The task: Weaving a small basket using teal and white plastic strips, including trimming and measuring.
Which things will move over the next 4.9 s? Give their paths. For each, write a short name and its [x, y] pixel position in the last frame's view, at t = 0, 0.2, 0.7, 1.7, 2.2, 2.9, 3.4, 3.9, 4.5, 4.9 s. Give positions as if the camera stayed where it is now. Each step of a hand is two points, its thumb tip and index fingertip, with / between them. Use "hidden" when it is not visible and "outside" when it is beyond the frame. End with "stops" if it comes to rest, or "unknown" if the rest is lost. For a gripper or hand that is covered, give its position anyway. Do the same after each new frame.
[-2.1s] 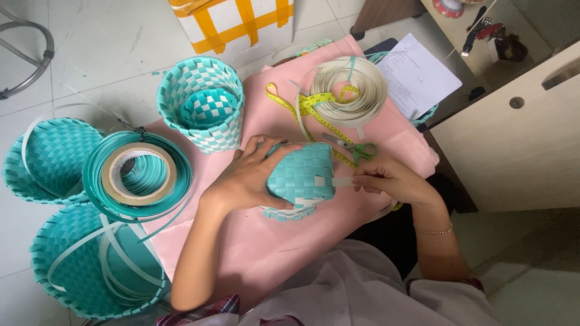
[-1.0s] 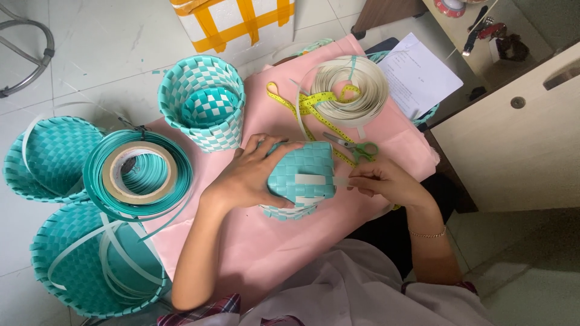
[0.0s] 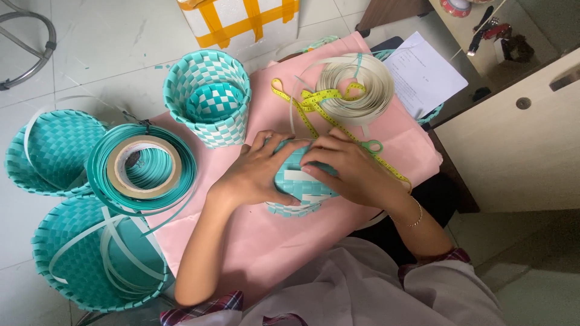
white plastic weaving strip: [301, 176] [294, 175] [286, 174] [305, 180] [305, 177] [306, 179] [382, 211] [306, 179] [386, 210] [307, 180]
right hand: [308, 166]/[304, 167] [299, 170]/[306, 175] [284, 166]/[300, 173] [307, 172]/[318, 178] [310, 170]/[319, 174] [312, 172]/[320, 181] [305, 170]/[313, 181] [311, 171]/[318, 183] [308, 172]/[316, 181] [306, 174]/[316, 181]

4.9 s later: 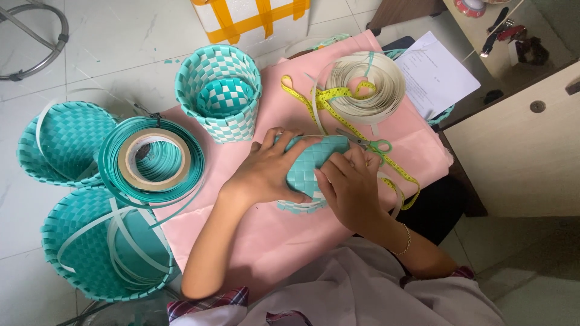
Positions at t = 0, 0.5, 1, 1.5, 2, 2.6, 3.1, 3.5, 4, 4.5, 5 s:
white plastic weaving strip: [317, 177] [303, 176] [323, 175] [323, 174] [361, 173] [329, 174] [329, 174] [329, 174] [325, 176] [330, 174] [325, 173]
left hand: [308, 202]/[317, 144] [308, 202]/[318, 142] [309, 202]/[319, 143] [310, 205]/[315, 143] [290, 184]/[290, 158] [291, 181]/[284, 175] [292, 181]/[289, 166] [294, 178]/[287, 172] [301, 189]/[296, 159] [298, 195]/[299, 151] [298, 193]/[301, 146]
right hand: [317, 171]/[326, 179] [315, 172]/[322, 175] [317, 186]/[327, 156] [317, 190]/[324, 154] [367, 183]/[371, 163] [314, 197]/[322, 143] [315, 196]/[321, 142] [315, 197]/[321, 142] [322, 177]/[319, 161] [341, 159]/[328, 159] [326, 177]/[322, 169]

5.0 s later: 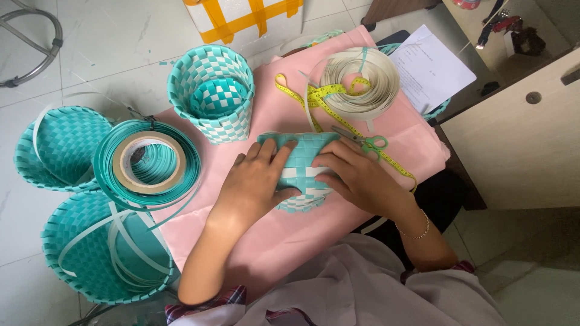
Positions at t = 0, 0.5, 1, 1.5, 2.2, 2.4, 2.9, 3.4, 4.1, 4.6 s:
small teal and white woven basket with teal base: [303, 168] [307, 168] [309, 168] [313, 166] [315, 167] [314, 167] [312, 169] [312, 163] [312, 161] [302, 163]
white plastic weaving strip: [317, 171] [324, 170] [327, 170] [363, 168] [363, 168] [363, 168] [325, 174] [323, 178] [321, 178] [298, 169]
left hand: [291, 192]/[293, 145] [292, 192]/[292, 147] [293, 192]/[295, 144] [302, 188]/[296, 140] [298, 191]/[300, 140] [299, 190]/[301, 140] [302, 186]/[295, 161] [302, 181]/[281, 163] [301, 159]/[286, 166] [298, 171]/[285, 176]
right hand: [318, 176]/[313, 168] [330, 157]/[320, 159] [339, 168]/[329, 170] [428, 247]/[422, 276] [443, 297]/[421, 296] [354, 215]/[329, 197] [307, 194]/[316, 150] [298, 192]/[327, 154] [299, 192]/[324, 155] [294, 193]/[304, 143]

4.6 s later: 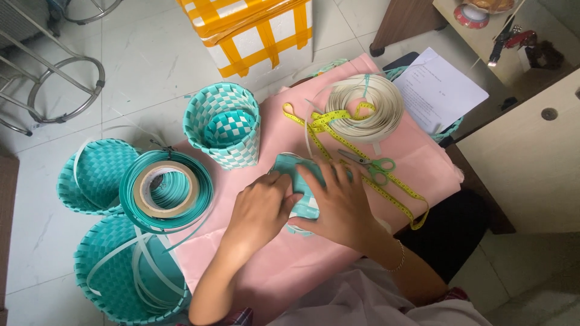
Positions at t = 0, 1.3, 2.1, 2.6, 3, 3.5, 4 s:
small teal and white woven basket with teal base: [301, 188] [285, 198] [304, 205] [313, 204] [325, 198] [288, 158] [262, 147]
white plastic weaving strip: [295, 195] [258, 188] [300, 202] [333, 205] [341, 208] [327, 215] [316, 195]
left hand: [296, 196]/[285, 201] [236, 165]/[242, 183] [296, 234]/[307, 166] [302, 233]/[314, 167] [322, 242]/[330, 166] [292, 200]/[281, 176] [274, 189]/[251, 152]
right hand: [295, 217]/[301, 169] [287, 204]/[274, 172] [310, 177]/[307, 194] [338, 195]/[330, 213] [343, 207]/[332, 216] [344, 248]/[342, 250] [312, 214]/[318, 219]

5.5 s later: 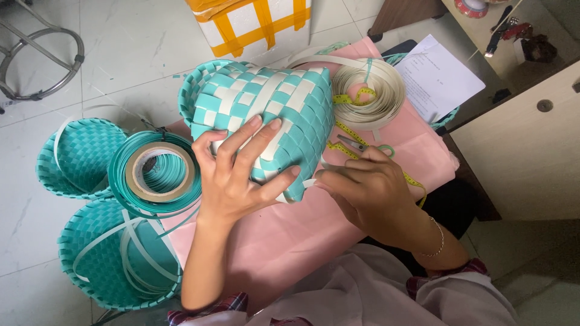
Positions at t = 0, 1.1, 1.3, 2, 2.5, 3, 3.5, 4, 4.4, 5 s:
small teal and white woven basket with teal base: [270, 127] [277, 130] [276, 133] [275, 133] [281, 134] [287, 137] [296, 139] [299, 145] [304, 153] [305, 172]
white plastic weaving strip: [313, 182] [313, 183] [310, 185] [313, 187] [316, 188] [321, 190] [296, 197] [297, 198] [299, 195] [292, 208]
left hand: [302, 159]/[293, 167] [302, 158]/[298, 166] [302, 159]/[298, 167] [296, 160]/[300, 160] [308, 182]/[308, 157] [299, 214]/[311, 160] [303, 211]/[320, 164] [309, 220]/[323, 170] [304, 217]/[311, 136] [313, 230]/[325, 168]
right hand: [325, 174]/[327, 183] [323, 185]/[328, 187] [317, 184]/[323, 187] [325, 190]/[328, 191] [330, 190]/[330, 191] [310, 183]/[300, 190] [305, 195]/[308, 195] [314, 185]/[314, 201] [321, 175]/[315, 196] [291, 183]/[292, 207]

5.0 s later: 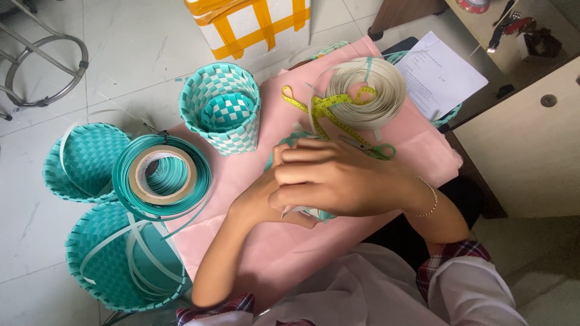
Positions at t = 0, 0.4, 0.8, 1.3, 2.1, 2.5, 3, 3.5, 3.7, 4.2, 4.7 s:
small teal and white woven basket with teal base: [304, 172] [312, 182] [316, 168] [322, 177] [323, 185] [334, 191] [329, 195] [323, 183] [316, 176] [307, 162] [310, 154]
white plastic weaving strip: [288, 208] [270, 195] [265, 175] [286, 165] [290, 174] [297, 202] [271, 225] [279, 217] [273, 205] [272, 189] [278, 169]
left hand: [313, 230]/[324, 168] [296, 221]/[306, 140] [294, 206]/[273, 107] [287, 174]/[297, 115] [285, 177]/[311, 140] [295, 176]/[313, 132] [284, 179]/[322, 149] [261, 174]/[296, 164] [251, 153]/[283, 151] [238, 138]/[268, 135] [243, 123]/[264, 108]
right hand: [286, 184]/[289, 207] [296, 187]/[284, 152] [361, 221]/[365, 138] [356, 197]/[358, 139] [360, 204]/[358, 149] [358, 234]/[370, 167] [332, 250]/[359, 213] [328, 229]/[417, 196] [317, 234]/[392, 160] [319, 209]/[365, 127] [345, 182]/[365, 111]

